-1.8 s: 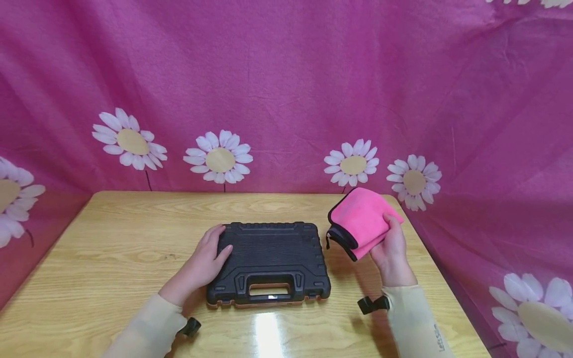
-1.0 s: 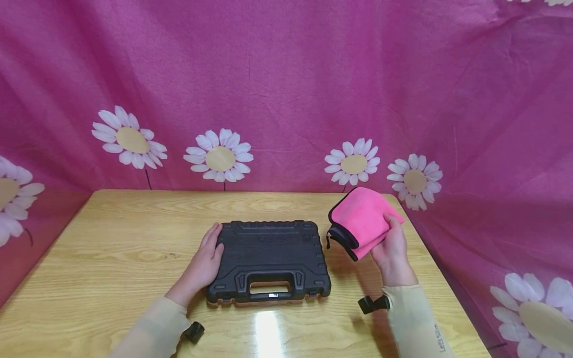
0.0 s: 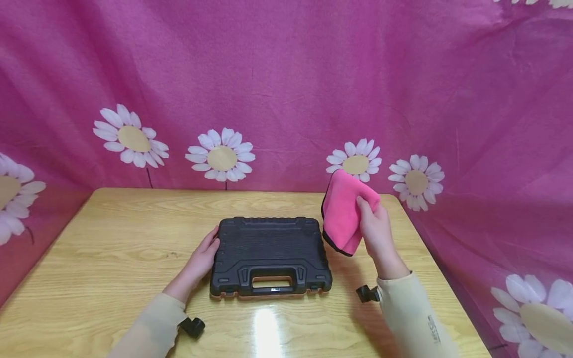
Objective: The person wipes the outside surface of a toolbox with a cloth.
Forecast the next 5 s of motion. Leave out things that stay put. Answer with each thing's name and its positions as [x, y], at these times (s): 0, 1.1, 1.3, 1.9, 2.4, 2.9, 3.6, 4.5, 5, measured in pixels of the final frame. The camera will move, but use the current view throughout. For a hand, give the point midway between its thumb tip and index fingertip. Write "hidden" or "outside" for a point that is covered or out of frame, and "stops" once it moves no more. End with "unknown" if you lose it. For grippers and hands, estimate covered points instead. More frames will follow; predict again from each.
pink cloth with black trim: [346, 212] [256, 220] [254, 220] [257, 238] [257, 275] [259, 282] [262, 244] [268, 224] [269, 238]
right hand: [355, 198] [242, 226] [240, 226] [248, 250] [246, 285] [250, 293] [252, 251] [257, 231] [260, 250]

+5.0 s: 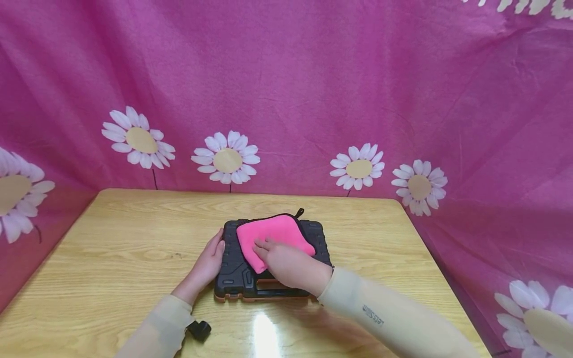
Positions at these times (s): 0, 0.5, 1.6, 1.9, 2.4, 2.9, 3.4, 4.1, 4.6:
pink cloth with black trim: [273, 240] [280, 263] [284, 258] [286, 244] [294, 228] [298, 225] [302, 232] [310, 264] [312, 275]
right hand: [265, 252] [271, 274] [279, 267] [281, 252] [285, 233] [289, 227] [292, 238] [303, 272] [306, 284]

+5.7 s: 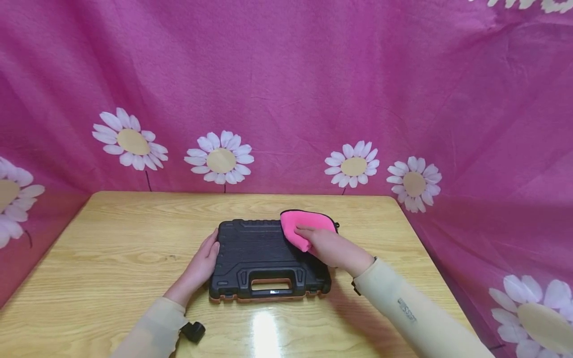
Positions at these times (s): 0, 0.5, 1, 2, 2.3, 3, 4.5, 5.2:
pink cloth with black trim: [308, 230] [311, 227] [314, 236] [325, 273] [325, 276] [363, 260] [362, 256] [362, 266]
right hand: [304, 234] [308, 226] [308, 241] [321, 279] [321, 281] [374, 243] [350, 255] [345, 269]

